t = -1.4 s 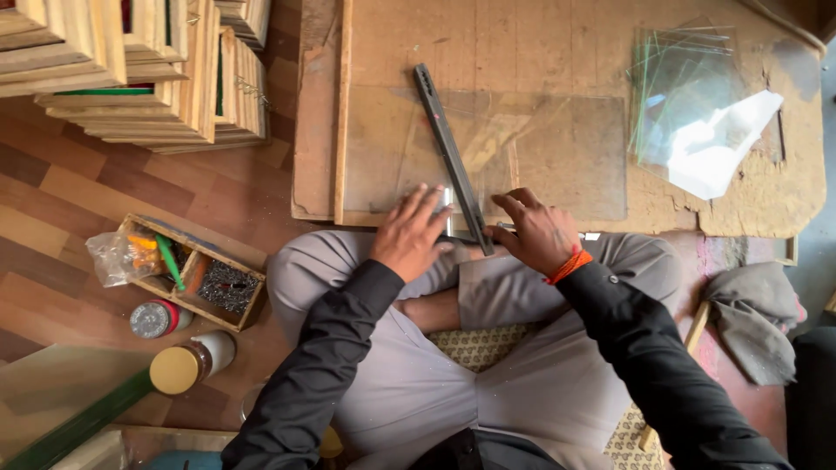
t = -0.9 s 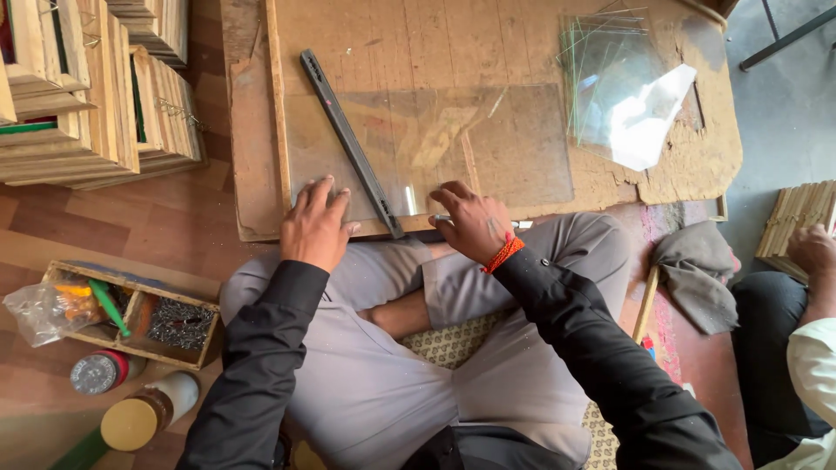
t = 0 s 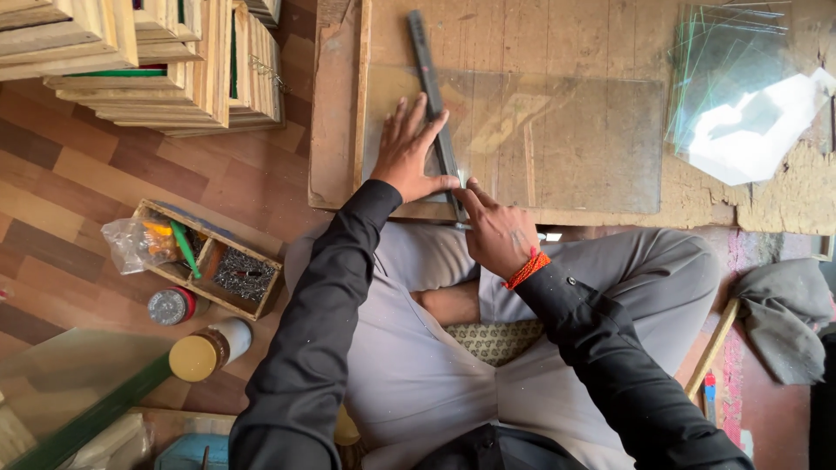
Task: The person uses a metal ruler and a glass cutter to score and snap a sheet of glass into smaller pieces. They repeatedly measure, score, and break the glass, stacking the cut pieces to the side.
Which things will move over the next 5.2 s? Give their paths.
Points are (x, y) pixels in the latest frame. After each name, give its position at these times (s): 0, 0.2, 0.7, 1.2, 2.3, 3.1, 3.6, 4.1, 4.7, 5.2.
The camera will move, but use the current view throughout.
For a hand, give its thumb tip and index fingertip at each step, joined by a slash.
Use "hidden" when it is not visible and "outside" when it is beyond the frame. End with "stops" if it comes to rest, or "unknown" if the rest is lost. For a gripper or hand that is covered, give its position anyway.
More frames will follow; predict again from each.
dark metal ruler: (438, 117) (456, 120) (452, 124) (448, 128) (450, 121) (455, 125) (513, 157) stops
glass cutter with white handle: (509, 232) (510, 235) (539, 260) (486, 223) (477, 65) (477, 220) (519, 301) (515, 301) (519, 272) outside
small clear glass pane: (415, 137) (415, 137) (415, 137) (415, 137) (415, 137) (415, 137) (434, 145) (437, 161) (437, 156) (447, 145)
narrow glass strip: hidden hidden hidden hidden hidden hidden hidden hidden (500, 185) outside
left hand: (458, 186)/(444, 110) (459, 199)/(457, 121) (455, 204)/(456, 124) (456, 203)/(459, 124) (457, 205)/(460, 127) (455, 199)/(458, 123) (453, 237)/(464, 173) (470, 231)/(470, 224) (473, 238)/(470, 238) (476, 228)/(485, 212)
right hand: (478, 229)/(458, 189) (467, 224)/(463, 200) (533, 239)/(535, 245) (484, 224)/(481, 211) (472, 68)/(480, 65) (467, 216)/(472, 209) (541, 260)/(500, 275) (512, 258)/(486, 249) (504, 235)/(505, 253) outside

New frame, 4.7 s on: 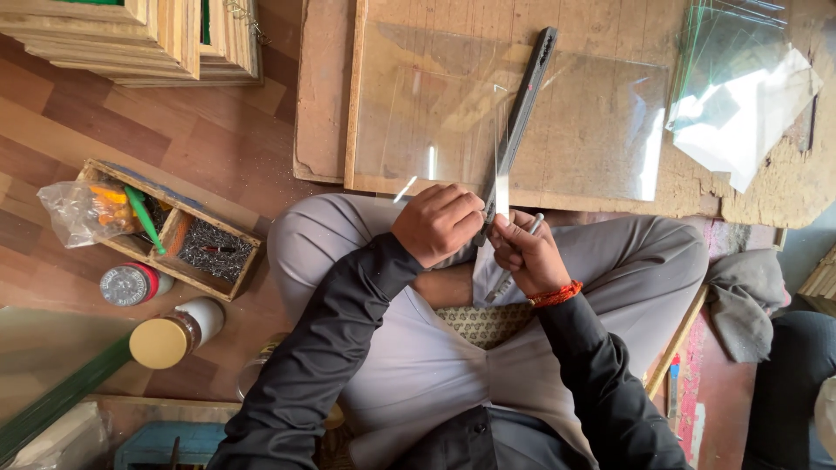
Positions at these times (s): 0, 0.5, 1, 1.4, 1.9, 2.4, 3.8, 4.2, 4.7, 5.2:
glass cutter with white handle: (517, 255) outside (599, 268) (563, 409) stops
small clear glass pane: (441, 128) (456, 116) (504, 80) (629, 242) (749, 288) (655, 298) (649, 293) (584, 291) (660, 317) (663, 312)
narrow glass strip: (502, 163) outside hidden hidden hidden hidden hidden hidden hidden hidden
left hand: (474, 218)/(471, 219) (478, 208)/(491, 192) (380, 96)/(387, 91) (567, 160)/(579, 155) (642, 249)/(676, 243) (601, 251)/(622, 222) (579, 247)/(603, 213) (559, 252)/(571, 229) (587, 267)/(612, 248) (572, 300)/(591, 260)
right hand: (502, 216)/(502, 235) outside (620, 248)/(568, 236) (628, 353)/(605, 270) (786, 294)/(769, 260) (623, 344)/(650, 313) (577, 426)/(601, 304) (643, 256)/(695, 205) (725, 315)/(707, 301) (687, 314)/(677, 301)

